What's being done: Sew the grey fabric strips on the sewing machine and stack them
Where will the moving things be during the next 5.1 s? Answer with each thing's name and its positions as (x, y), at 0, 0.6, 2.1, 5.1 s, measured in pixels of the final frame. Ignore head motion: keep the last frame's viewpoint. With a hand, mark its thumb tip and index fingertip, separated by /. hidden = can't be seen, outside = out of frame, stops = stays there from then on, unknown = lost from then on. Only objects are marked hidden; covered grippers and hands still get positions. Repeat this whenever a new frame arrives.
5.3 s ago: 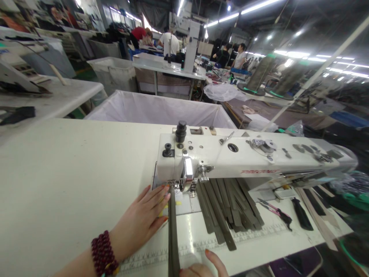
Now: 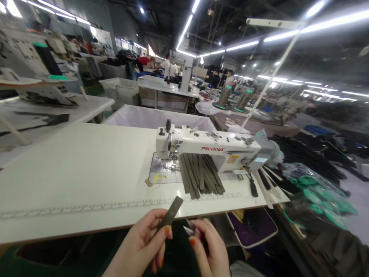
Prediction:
grey fabric strip: (166, 222) (171, 234) (174, 239) (198, 275)
pink thread snips: (191, 229) (191, 221) (221, 207) (244, 187)
left hand: (169, 223)/(168, 219) (177, 236)/(178, 228) (180, 224)/(187, 231) outside
right hand: (195, 236)/(191, 225) (195, 226)/(190, 219) (224, 210)/(223, 202) (247, 260)/(239, 265)

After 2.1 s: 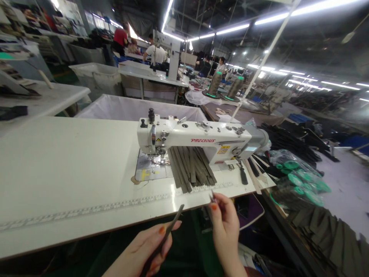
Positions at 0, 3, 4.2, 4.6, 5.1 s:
grey fabric strip: (163, 242) outside (169, 276) (170, 273) (172, 271)
pink thread snips: (213, 199) (235, 176) stops
flat beige strip: hidden (233, 264) (184, 273) stops
left hand: (169, 225)/(178, 229) outside outside/(179, 276) outside/(178, 273) outside/(176, 270)
right hand: (216, 202)/(215, 195) (241, 257)/(232, 261) (186, 262)/(185, 266) stops

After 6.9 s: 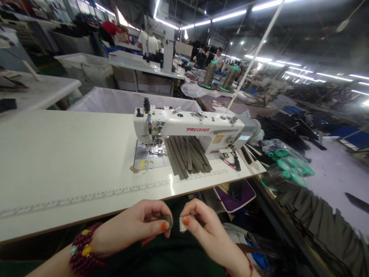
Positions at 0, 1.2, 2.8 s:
grey fabric strip: (166, 222) (167, 230) (167, 229)
flat beige strip: (183, 224) (177, 230) (176, 230)
left hand: (174, 224)/(172, 228) (177, 231)/(173, 241) (176, 232)/(172, 240)
right hand: (184, 219)/(183, 219) (179, 222)/(179, 225) (179, 224)/(178, 224)

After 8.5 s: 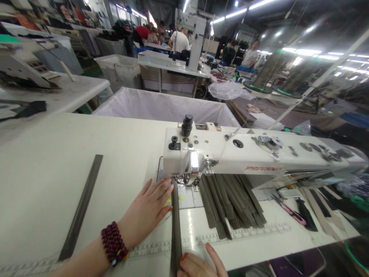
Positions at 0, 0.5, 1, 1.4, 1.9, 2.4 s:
grey fabric strip: (176, 227) (177, 226) (176, 220) (177, 217) (175, 210) (174, 200)
left hand: (170, 204)/(174, 187) (167, 205)/(175, 190) (169, 198)/(175, 185) (167, 205)/(176, 188) (168, 197)/(176, 186) (169, 194)/(175, 185)

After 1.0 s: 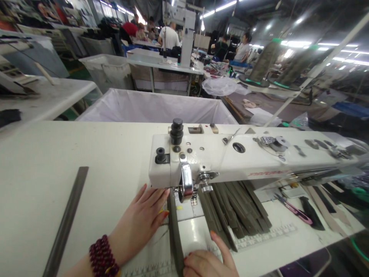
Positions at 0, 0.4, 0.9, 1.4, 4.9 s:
grey fabric strip: (175, 232) (175, 230) (173, 221) (171, 210) (56, 229)
left hand: (165, 209)/(171, 194) (164, 217)/(172, 197) (164, 209)/(173, 195) (166, 205)/(172, 194) (163, 223)/(170, 203)
right hand: (191, 257)/(186, 269) (193, 256)/(187, 266) (186, 241)/(181, 244) (181, 222)/(179, 226) unknown

